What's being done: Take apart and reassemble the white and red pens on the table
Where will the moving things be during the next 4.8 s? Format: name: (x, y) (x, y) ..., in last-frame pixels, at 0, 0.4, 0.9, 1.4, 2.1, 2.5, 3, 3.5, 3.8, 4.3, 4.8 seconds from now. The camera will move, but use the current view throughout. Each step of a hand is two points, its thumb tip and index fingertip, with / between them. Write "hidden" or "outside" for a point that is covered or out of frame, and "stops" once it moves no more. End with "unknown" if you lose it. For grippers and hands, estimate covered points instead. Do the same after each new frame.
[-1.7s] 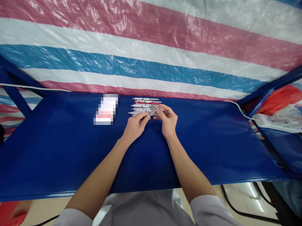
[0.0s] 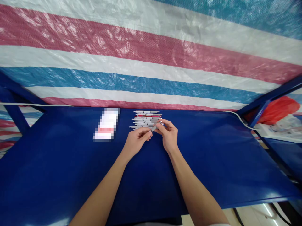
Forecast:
white pen barrel: (149, 131) (149, 134) (149, 133) (147, 134) (146, 130) (146, 130) (147, 130) (153, 132) (153, 132) (153, 136) (147, 133)
grey pen grip section: (156, 126) (157, 126) (160, 124) (171, 117) (157, 129) stops
thin dark ink refill: hidden hidden (154, 129) (153, 128) (151, 126) (150, 124) (151, 124) (159, 129) (159, 128) (160, 131) (168, 128)
left hand: (152, 132)/(152, 131) (154, 134)/(153, 131) (153, 133)/(155, 134) (152, 134)/(155, 136) (150, 132)/(150, 127) (149, 130)/(148, 126) (150, 131)/(150, 126) (156, 134)/(155, 129) (154, 135)/(153, 132) (156, 139)/(156, 133) (149, 130)/(150, 127)
right hand: (158, 124)/(160, 121) (160, 123)/(161, 118) (164, 121)/(165, 117) (177, 115)/(179, 111) (159, 132)/(153, 132) (163, 130)/(158, 131) (164, 128)/(160, 125) (166, 124)/(163, 121) (163, 124)/(161, 123) (160, 129)/(160, 124) (175, 121)/(172, 114)

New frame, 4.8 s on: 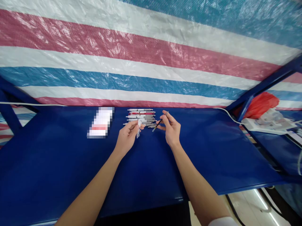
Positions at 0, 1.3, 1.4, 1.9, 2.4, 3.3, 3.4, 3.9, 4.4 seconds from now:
thin dark ink refill: (159, 123) (154, 127) (153, 128) (153, 128) (154, 128) (156, 127) (156, 127) (157, 121) (152, 118)
left hand: (141, 125)/(141, 123) (145, 131)/(143, 130) (145, 131)/(143, 131) (140, 125)/(136, 120) (141, 126)/(138, 121) (141, 126)/(137, 122) (141, 126)/(138, 121) (142, 128)/(143, 122) (145, 131)/(147, 127)
right hand: (165, 116)/(163, 110) (156, 121)/(159, 122) (156, 121)/(160, 123) (156, 120)/(156, 120) (153, 129)/(150, 128) (161, 118)/(160, 116) (161, 118)/(160, 116) (165, 113)/(163, 110) (161, 108)/(160, 106)

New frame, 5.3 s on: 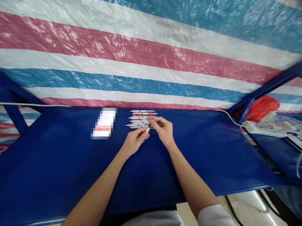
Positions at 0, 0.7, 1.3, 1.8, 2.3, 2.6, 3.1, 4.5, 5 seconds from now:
white pen barrel: (147, 131) (146, 130) (144, 129) (144, 129) (143, 128) (142, 127) (141, 128) (142, 130) (144, 130)
grey pen grip section: hidden hidden (155, 128) (155, 131) (153, 129) (153, 125) (153, 129) (159, 114) (152, 122)
thin dark ink refill: (150, 126) (150, 124) (148, 120) (148, 120) (147, 120) (145, 119) (145, 120) (148, 124) hidden
left hand: (148, 133)/(150, 132) (147, 133)/(147, 130) (146, 130)/(145, 128) (146, 131)/(146, 128) (145, 130)/(144, 127) (144, 129)/(144, 127) (144, 129)/(143, 126) (143, 132)/(145, 129) (144, 132)/(147, 129)
right hand: (151, 121)/(150, 120) (151, 122)/(150, 121) (160, 130)/(156, 129) (160, 130)/(155, 130) (157, 131)/(150, 129) (155, 128)/(150, 122) (152, 129)/(153, 125) (161, 111)/(163, 111) (155, 118)/(156, 117)

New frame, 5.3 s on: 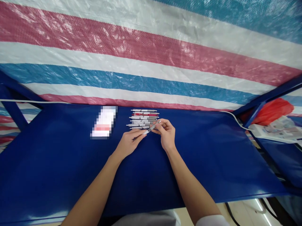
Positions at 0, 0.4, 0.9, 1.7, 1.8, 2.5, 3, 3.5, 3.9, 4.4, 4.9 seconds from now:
white pen barrel: (145, 133) (147, 132) (146, 133) (146, 132) (147, 132) (148, 134) (149, 135) (150, 133) (149, 132) (150, 132) (155, 131)
grey pen grip section: (154, 126) (155, 126) (154, 127) (154, 126) (154, 127) (155, 129) (155, 130) (156, 128) (155, 127) (157, 129) (161, 127)
left hand: (145, 135)/(149, 132) (147, 135)/(149, 131) (146, 135)/(149, 131) (146, 135)/(149, 131) (147, 135)/(149, 130) (149, 136)/(151, 132) (150, 137)/(152, 134) (150, 136)/(152, 134) (149, 134)/(150, 129) (150, 135)/(152, 130) (154, 134)/(157, 130)
right hand: (156, 124)/(158, 122) (157, 124)/(159, 124) (156, 125)/(159, 125) (156, 123)/(159, 126) (156, 123)/(159, 125) (157, 123)/(161, 125) (158, 124)/(161, 126) (158, 124)/(160, 124) (158, 124)/(161, 121) (160, 122)/(163, 124) (163, 121)/(167, 126)

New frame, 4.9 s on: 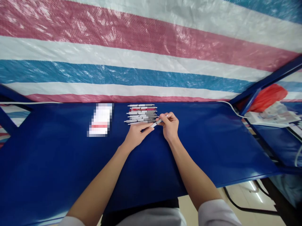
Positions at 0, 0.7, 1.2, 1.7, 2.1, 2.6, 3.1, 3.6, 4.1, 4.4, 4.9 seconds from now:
white pen barrel: (153, 126) (151, 131) (151, 125) (149, 125) (150, 126) (150, 128) (151, 126) (150, 126) (147, 120) (145, 120) (150, 118)
grey pen grip section: (160, 121) (158, 123) (157, 120) (155, 119) (156, 120) (156, 122) (156, 121) (155, 121) (152, 113) (128, 109) (128, 116)
left hand: (153, 128)/(156, 124) (154, 132)/(156, 132) (152, 127)/(153, 130) (150, 127)/(150, 125) (151, 129)/(152, 131) (151, 130)/(153, 134) (151, 129)/(153, 132) (150, 129)/(151, 132) (148, 123)/(149, 121) (144, 115)/(141, 115) (140, 115)/(141, 116)
right hand: (161, 114)/(166, 119) (159, 117)/(166, 120) (159, 117)/(160, 114) (159, 115)/(160, 113) (158, 117)/(159, 115) (159, 117)/(158, 115) (159, 116)/(160, 116) (158, 117)/(159, 116) (160, 115)/(158, 111) (159, 118)/(158, 116) (156, 121)/(156, 118)

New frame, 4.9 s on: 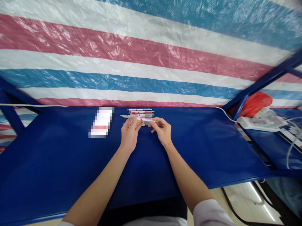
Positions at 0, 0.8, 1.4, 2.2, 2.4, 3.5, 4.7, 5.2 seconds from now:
white pen barrel: (146, 119) (167, 117) (164, 120) (163, 121) (163, 122) (163, 124) (152, 126) (153, 131)
grey pen grip section: (127, 117) (156, 121) (155, 121) (155, 122) (156, 123) (155, 124) hidden hidden
left hand: (137, 116)/(139, 117) (148, 142)/(151, 135) (146, 145)/(149, 136) unknown
right hand: (152, 122)/(152, 120) (176, 112)/(173, 114) (176, 117)/(174, 121) (177, 118)/(175, 123) (179, 118)/(176, 123) (182, 119)/(176, 124) (159, 132)/(154, 126) (160, 133)/(155, 130)

